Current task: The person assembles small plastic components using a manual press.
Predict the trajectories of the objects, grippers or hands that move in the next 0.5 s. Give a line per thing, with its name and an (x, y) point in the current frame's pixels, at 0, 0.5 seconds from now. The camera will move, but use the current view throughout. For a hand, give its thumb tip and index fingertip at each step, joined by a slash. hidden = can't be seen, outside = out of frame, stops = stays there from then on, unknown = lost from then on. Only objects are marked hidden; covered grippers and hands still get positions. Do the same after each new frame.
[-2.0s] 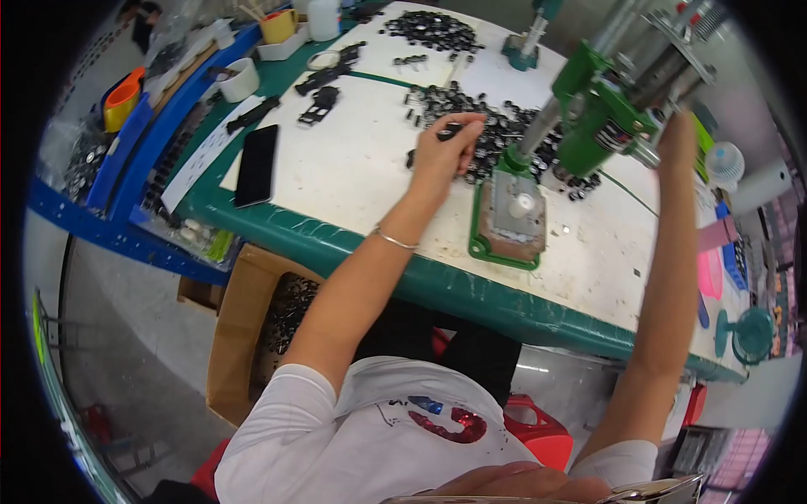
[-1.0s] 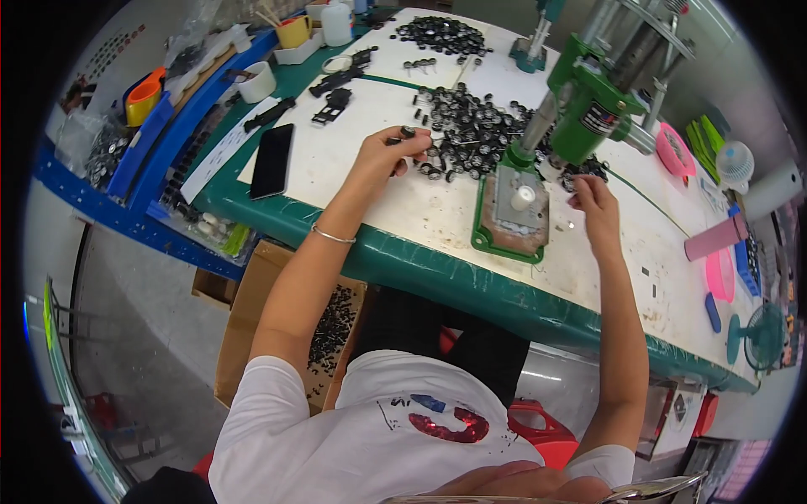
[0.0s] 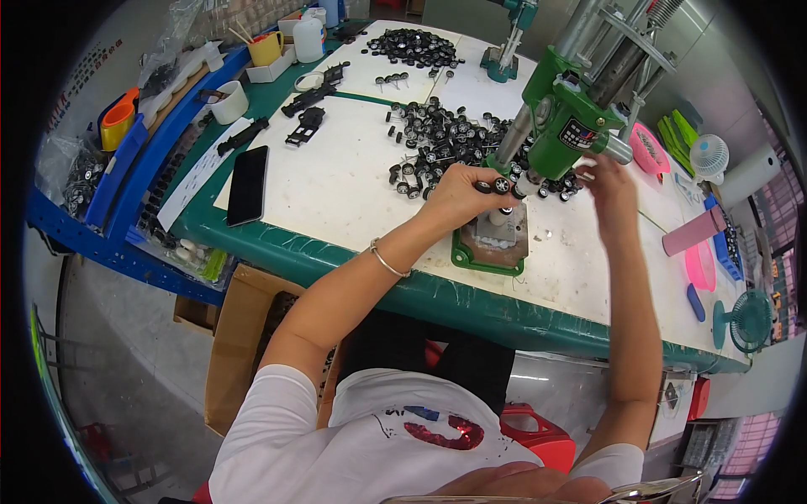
right hand: (598, 157)/(585, 148) (646, 20)/(628, 15)

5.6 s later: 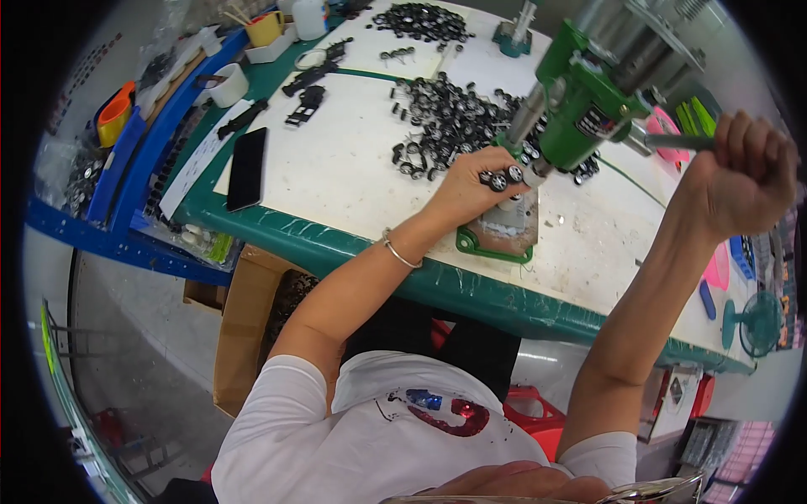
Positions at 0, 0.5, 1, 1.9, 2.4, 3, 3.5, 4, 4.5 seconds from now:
metal press lever: (685, 142) (666, 85) (657, 90) (657, 90) (657, 90) (673, 82) (665, 112) (678, 131) (661, 88)
bunch of black wheels on axles: (499, 179) (489, 153) (429, 143) (435, 167) (476, 160) (499, 163) (497, 168) (495, 168) (422, 177)
small black wheel: (516, 197) (509, 180) hidden hidden hidden hidden hidden hidden hidden
left hand: (526, 192)/(523, 175) (518, 172)/(515, 157) (448, 153)/(445, 147) (460, 146)/(459, 143) (510, 181)/(501, 166) (534, 188)/(528, 177) (528, 191)/(525, 178) (527, 189)/(524, 177) (439, 156)/(439, 164)

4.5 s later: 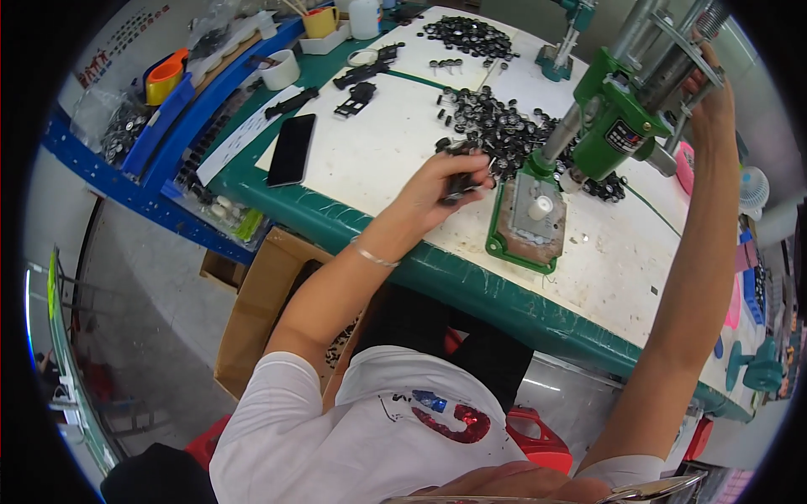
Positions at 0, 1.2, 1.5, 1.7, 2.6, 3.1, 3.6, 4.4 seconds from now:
metal press lever: (685, 113) (686, 114) (686, 114) (686, 114) (686, 114) (684, 118) (687, 145) (690, 108)
small black wheel: hidden (572, 188) (577, 186) (552, 196) (549, 202) (547, 206) (547, 206) hidden
left hand: (479, 159)/(479, 166) (492, 187)/(491, 180) (485, 158)/(482, 162) (490, 145)/(493, 150) (561, 199)/(559, 193) (561, 200)/(561, 194) (558, 202)/(559, 195) (498, 146)/(497, 138)
right hand: (699, 40)/(689, 34) (570, 192)/(573, 187) (580, 185)/(578, 179) (562, 190)/(557, 189) (699, 114)/(682, 101) unknown

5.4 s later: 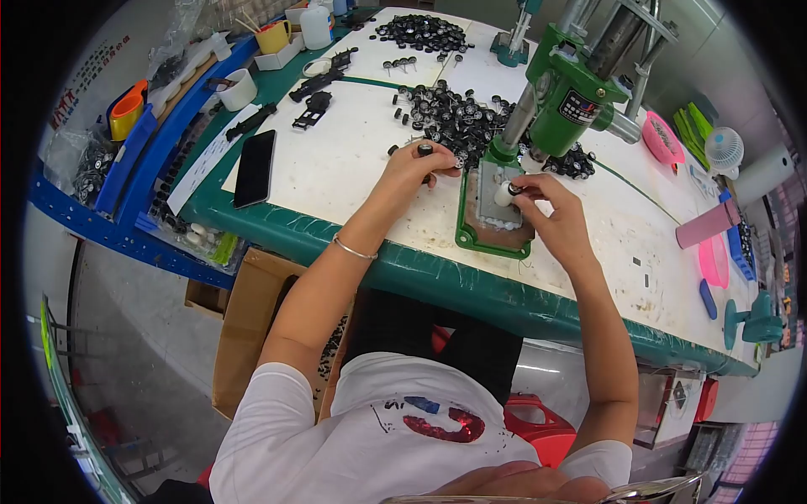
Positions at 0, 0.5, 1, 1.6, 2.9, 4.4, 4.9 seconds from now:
metal press lever: (641, 84) (641, 84) (641, 84) (649, 86) (642, 80) (650, 78) (663, 78)
bunch of black wheels on axles: (425, 151) (464, 156) (491, 165) (492, 169) (432, 146) (499, 164) (501, 171)
left hand: (449, 165)/(451, 159) (497, 170)/(494, 162) (525, 179)/(524, 172) (525, 182)/(525, 175) (454, 153)/(444, 156) (517, 180)/(514, 171) (530, 187)/(525, 178)
right hand: (522, 198)/(521, 181) (528, 186)/(529, 169) (675, 39)/(654, 28) (702, 15)/(692, 21) (636, 59)/(619, 56) (589, 143)/(577, 141) (669, 6)/(655, 4)

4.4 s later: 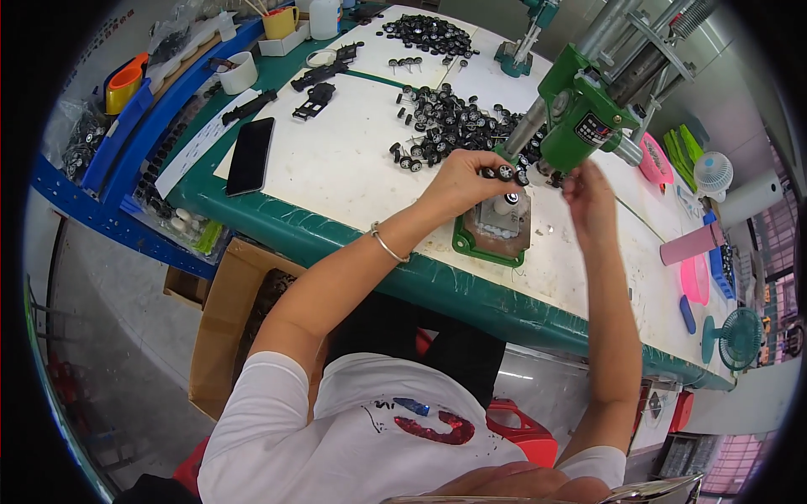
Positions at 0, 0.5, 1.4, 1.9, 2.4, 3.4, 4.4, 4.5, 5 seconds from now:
metal press lever: (652, 103) (665, 105) (663, 144) (658, 121) (652, 109) (652, 109) (652, 109) (653, 100) (656, 110)
bunch of black wheels on axles: (499, 173) (501, 179) (492, 178) (505, 170) (454, 163) hidden hidden hidden hidden
black wheel with axle: hidden hidden hidden hidden hidden (439, 166) (495, 176) (489, 174) (490, 180)
left hand: (516, 190)/(513, 180) (528, 198)/(523, 188) (523, 195)/(519, 187) (517, 184)/(522, 166) (455, 128)/(467, 132) (424, 166)/(428, 167) (522, 191)/(519, 186) stops
right hand: (587, 159)/(575, 156) (681, 38)/(668, 35) (751, 121)/(741, 141) (710, 58)/(700, 63) (586, 124)/(585, 113) (519, 183)/(508, 181) (670, 87)/(650, 79) (676, 52)/(659, 46) (704, 44)/(694, 47)

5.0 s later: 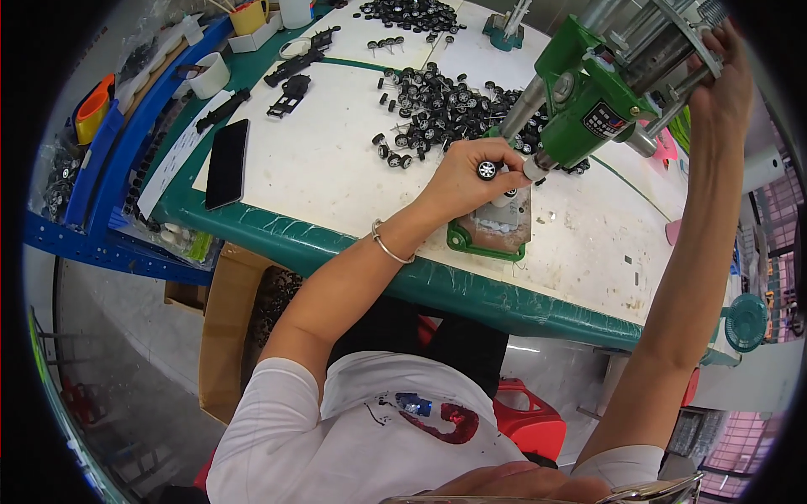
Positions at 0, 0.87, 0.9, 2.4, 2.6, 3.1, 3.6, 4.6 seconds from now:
black wheel with axle: (487, 170) (477, 163) (470, 158) (428, 131) (418, 140) (465, 172) (490, 168) (476, 174)
left hand: (523, 185)/(520, 175) (516, 174)/(519, 154) (512, 167)/(514, 149) (440, 149)/(438, 143) (454, 157)/(460, 146) (509, 192)/(505, 185) (526, 182)/(524, 174) (520, 183)/(520, 175)

